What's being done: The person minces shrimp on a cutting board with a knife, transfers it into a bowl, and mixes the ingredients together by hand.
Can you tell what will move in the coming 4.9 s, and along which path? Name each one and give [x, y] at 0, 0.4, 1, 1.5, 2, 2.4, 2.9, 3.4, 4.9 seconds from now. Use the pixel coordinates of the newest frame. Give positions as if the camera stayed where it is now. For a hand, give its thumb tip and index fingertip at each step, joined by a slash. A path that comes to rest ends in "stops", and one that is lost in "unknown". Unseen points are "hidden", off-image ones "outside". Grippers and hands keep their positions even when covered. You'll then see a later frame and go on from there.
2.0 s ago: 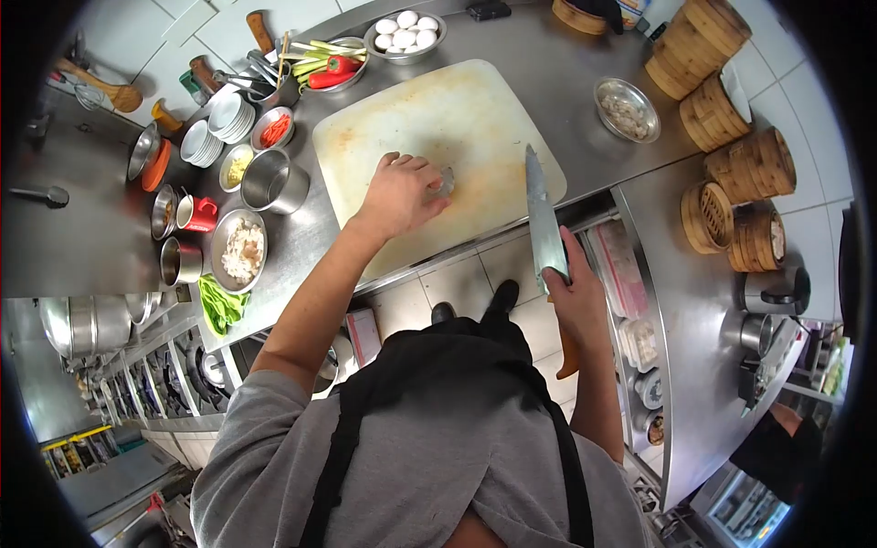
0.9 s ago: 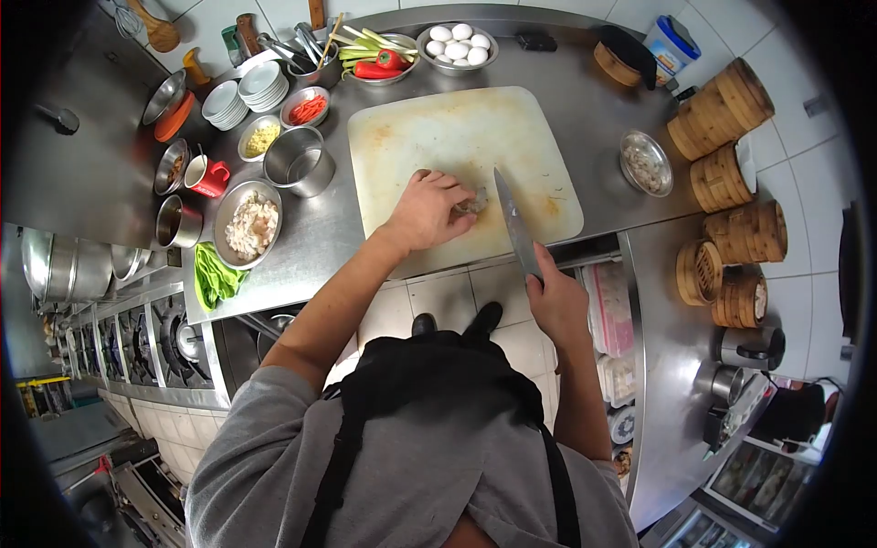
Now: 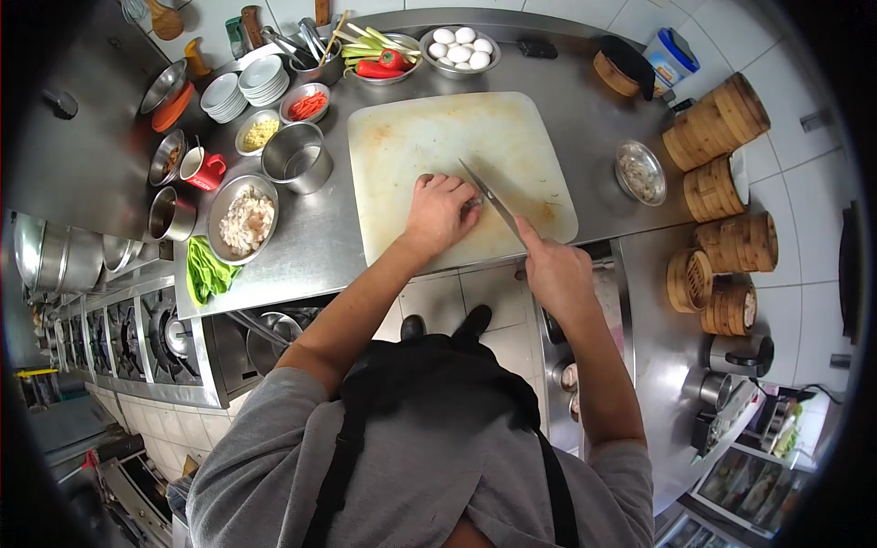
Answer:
chef's knife with orange handle: [514, 226] [510, 237] [511, 228] [486, 215] [490, 224] [488, 227] [473, 205] [479, 223] [481, 226]
left hand: [472, 209]/[473, 199] [473, 208]/[476, 199] [472, 209]/[471, 201] [472, 207]/[472, 202] [466, 213]/[468, 205] [464, 211]/[466, 203] [461, 213]/[463, 205] [458, 214]/[458, 205] [454, 213]/[454, 203]
right hand: [532, 256]/[524, 217] [529, 274]/[524, 230] [523, 272]/[523, 222] [505, 263]/[500, 214] [509, 270]/[505, 222] [503, 272]/[500, 226] [490, 254]/[484, 209] [496, 268]/[491, 220] [495, 270]/[490, 222]

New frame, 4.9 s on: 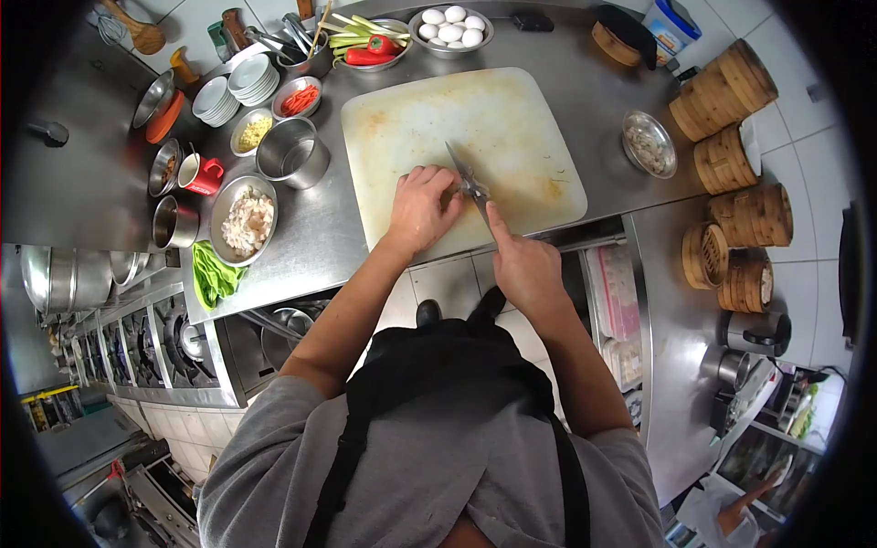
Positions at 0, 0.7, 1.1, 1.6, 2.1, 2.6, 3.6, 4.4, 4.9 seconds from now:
chef's knife with orange handle: [484, 208] [486, 199] [467, 180] [473, 199] [493, 218] [482, 203] [461, 192] [467, 211] [465, 216]
small portion of raw shrimp: [470, 188] [474, 180] [470, 173] [468, 176] [470, 177] [472, 176] [469, 170] [469, 172] [464, 176]
left hand: [456, 196]/[455, 186] [458, 193]/[457, 181] [458, 193]/[457, 185] [446, 193]/[444, 183] [454, 192]/[455, 185] [460, 193]/[461, 184] [444, 193]/[443, 184] [439, 195]/[437, 186] [438, 195]/[436, 189]
right hand: [502, 254]/[493, 204] [504, 243]/[499, 197] [487, 229]/[480, 184] [496, 244]/[485, 197] [512, 254]/[502, 208] [500, 247]/[494, 200] [486, 238]/[475, 192] [489, 248]/[479, 200] [483, 250]/[473, 204]

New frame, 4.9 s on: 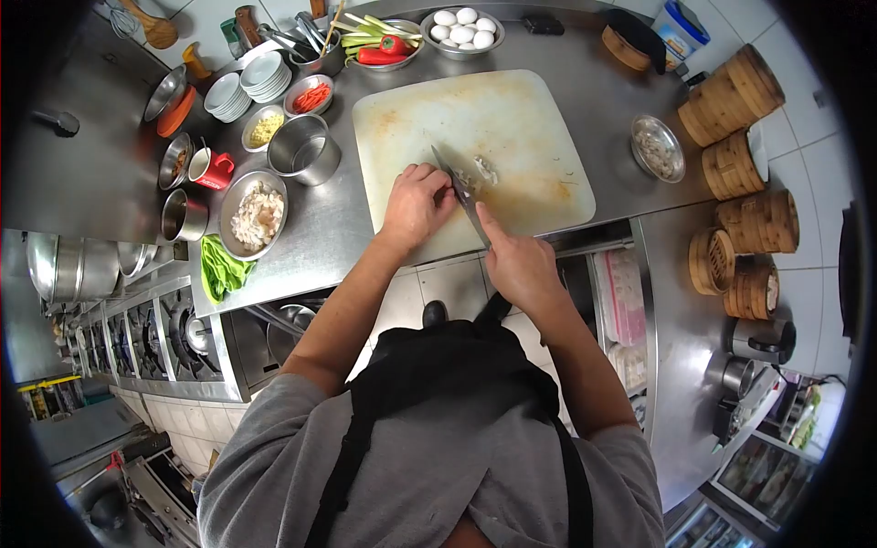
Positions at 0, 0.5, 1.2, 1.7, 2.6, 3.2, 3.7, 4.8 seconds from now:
chef's knife with orange handle: [474, 215] [499, 211] [535, 217] [544, 200] [480, 223] [276, 213] [314, 213] [508, 176]
small portion of raw shrimp: [474, 175] [467, 176] [473, 179] [469, 176] [445, 163] [249, 217] [253, 208] hidden
left hand: [448, 194]/[445, 188] [426, 173]/[421, 162] [482, 165]/[464, 124] [446, 160]/[427, 140] [437, 180]/[431, 157] [232, 243]/[217, 229] [229, 212]/[222, 205] [268, 191]/[264, 180]
right hand: [492, 250]/[482, 204] [525, 250]/[512, 211] [569, 253]/[552, 221] [565, 236]/[554, 209] [487, 233]/[479, 212] [294, 218]/[283, 205] [315, 210]/[313, 192] [515, 178]/[525, 162]

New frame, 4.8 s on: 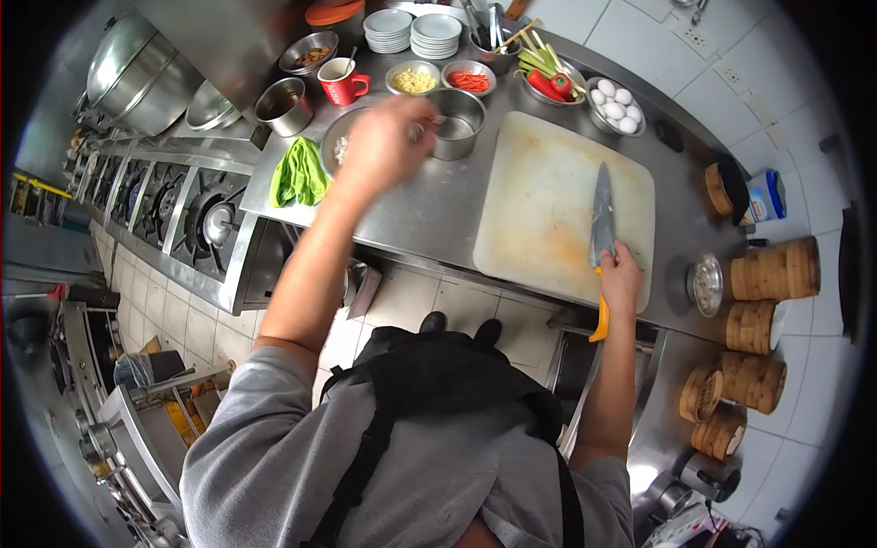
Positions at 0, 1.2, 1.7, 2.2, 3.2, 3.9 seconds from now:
large steel bowl of chopped filling: [351, 144] [489, 197] [526, 214] [528, 211] [550, 219] [560, 228]
left hand: [429, 139]/[430, 127] [441, 182]/[438, 189] [494, 194]/[483, 192] [496, 191]/[487, 191] [513, 197]/[507, 203] [574, 200]/[569, 184]
right hand: [605, 251]/[615, 243] [502, 209]/[506, 192] [533, 212]/[541, 181] [537, 222]/[524, 198] [595, 212]/[586, 202] [574, 206]/[578, 206]

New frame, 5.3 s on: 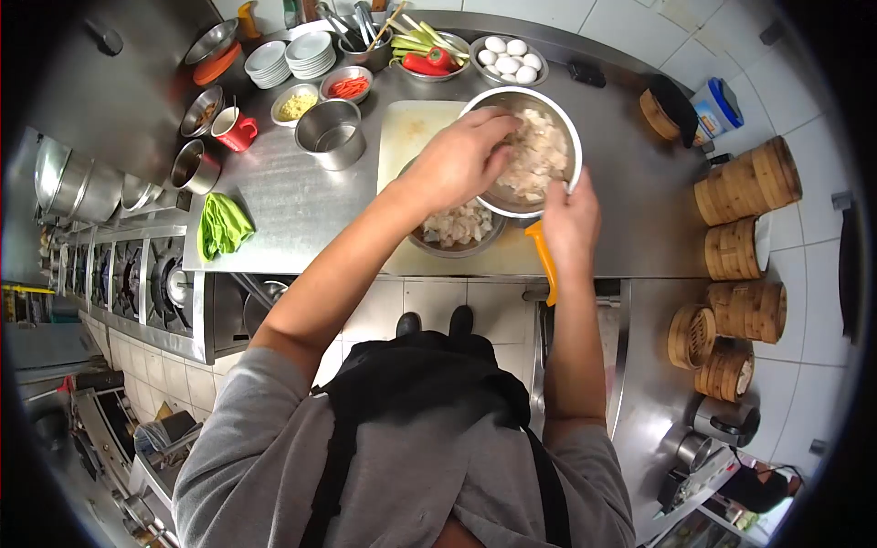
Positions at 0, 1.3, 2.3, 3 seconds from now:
large steel bowl of chopped filling: [454, 212] [454, 212] [452, 202] [503, 347]
small shallow steel bowl: [521, 151] [443, 155] [625, 182] [655, 272]
bowlful of pale chopped seafood: [533, 155] [493, 172] hidden hidden
left hand: [506, 151]/[517, 124] [460, 191]/[464, 164] [400, 198]/[394, 191] [468, 325]/[473, 322]
right hand: [557, 179]/[568, 155] [506, 187]/[503, 133] [638, 208]/[643, 209] [553, 367]/[565, 350]

